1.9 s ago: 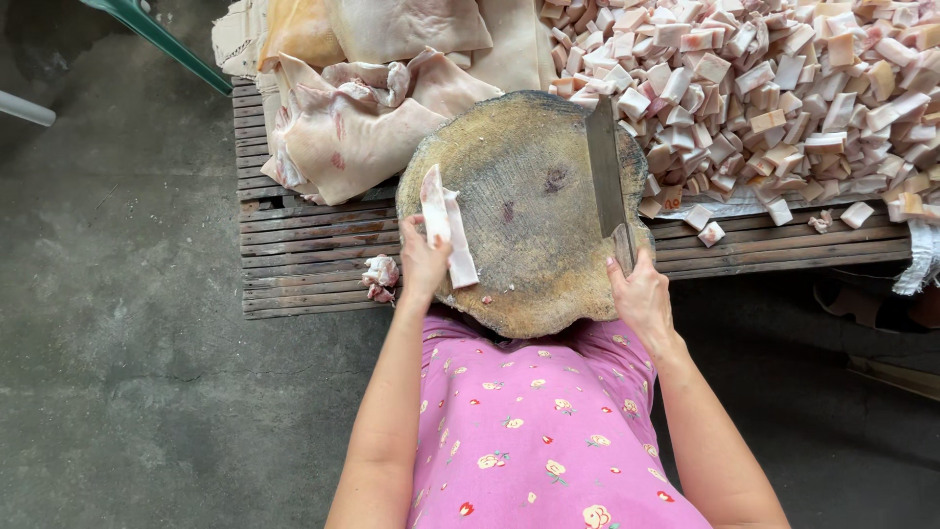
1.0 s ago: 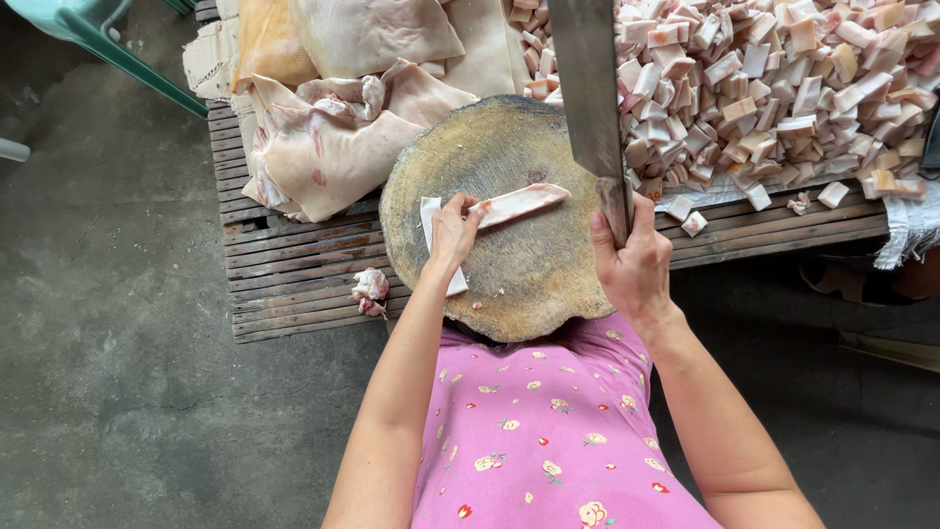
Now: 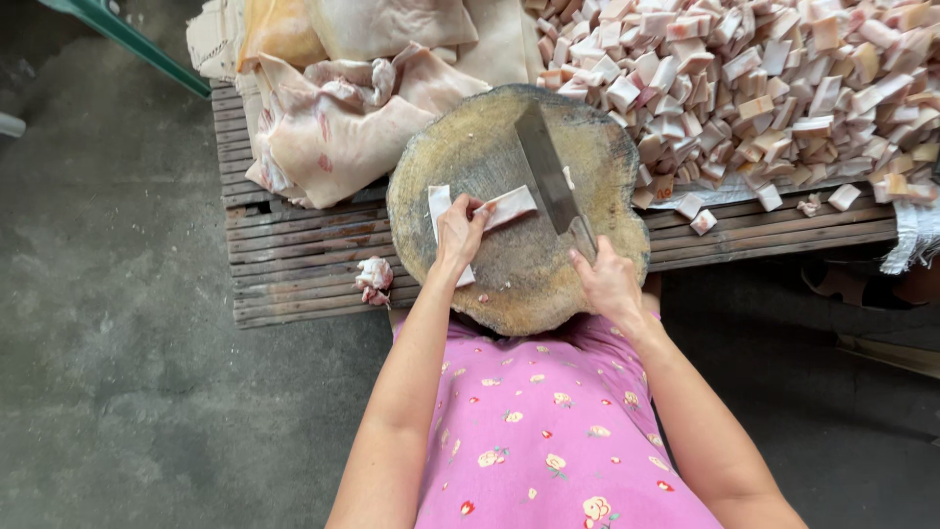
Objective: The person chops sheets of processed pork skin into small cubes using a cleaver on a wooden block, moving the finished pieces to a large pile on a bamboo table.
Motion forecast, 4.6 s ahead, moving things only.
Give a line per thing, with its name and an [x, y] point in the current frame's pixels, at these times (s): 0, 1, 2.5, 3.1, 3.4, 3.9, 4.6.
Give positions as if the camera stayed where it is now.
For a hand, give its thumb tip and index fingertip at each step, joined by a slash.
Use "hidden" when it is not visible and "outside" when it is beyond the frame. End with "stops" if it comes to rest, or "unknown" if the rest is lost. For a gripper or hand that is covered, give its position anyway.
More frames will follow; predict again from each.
metal cleaver: [549, 179] [581, 113] [635, 171] [645, 169] [627, 170] [589, 186] [604, 178]
white pork skin strip: [444, 225] [444, 225] [444, 225] [444, 225] [444, 225] [479, 221] [540, 207]
handful of pork skin cubes: hidden [560, 178] [602, 179] hidden hidden hidden hidden
left hand: [488, 211]/[482, 208] [510, 209]/[508, 204] [588, 198]/[595, 182] [636, 50]/[630, 16] [433, 185]/[418, 181] [488, 218]/[485, 204] [499, 216]/[494, 212]
right hand: [570, 252]/[587, 249] [577, 238]/[597, 230] [635, 249]/[648, 253] [635, 248]/[647, 254] [632, 246]/[644, 247] [604, 264]/[627, 252] [615, 255]/[630, 246]

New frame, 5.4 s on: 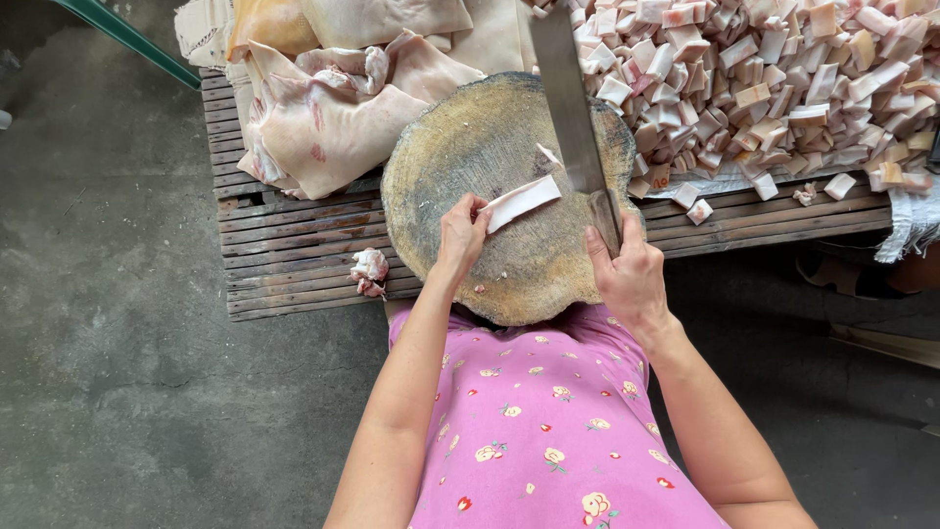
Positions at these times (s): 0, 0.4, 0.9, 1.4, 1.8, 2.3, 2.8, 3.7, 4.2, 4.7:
metal cleaver: [570, 118] [556, 175] [562, 141] [574, 113] [535, 168] [515, 183] [621, 165] [626, 172] [623, 168] [582, 155]
handful of pork skin cubes: hidden hidden hidden [545, 157] [545, 157] [545, 157] [545, 157] [558, 178] hidden hidden
left hand: [486, 212]/[482, 209] [485, 210]/[483, 204] [501, 203]/[500, 199] [506, 203]/[504, 197] [504, 203]/[505, 202] [510, 210]/[507, 204] [486, 145]/[484, 124] [549, 177]/[549, 160] outside [424, 163]/[423, 150]
right hand: [589, 237]/[607, 223] [582, 252]/[597, 253] [576, 243]/[595, 232] [586, 244]/[601, 241] [568, 256]/[582, 252] [549, 260]/[566, 255] [627, 236]/[621, 246] [624, 258]/[641, 261] [621, 256]/[641, 258] [598, 242]/[615, 244]

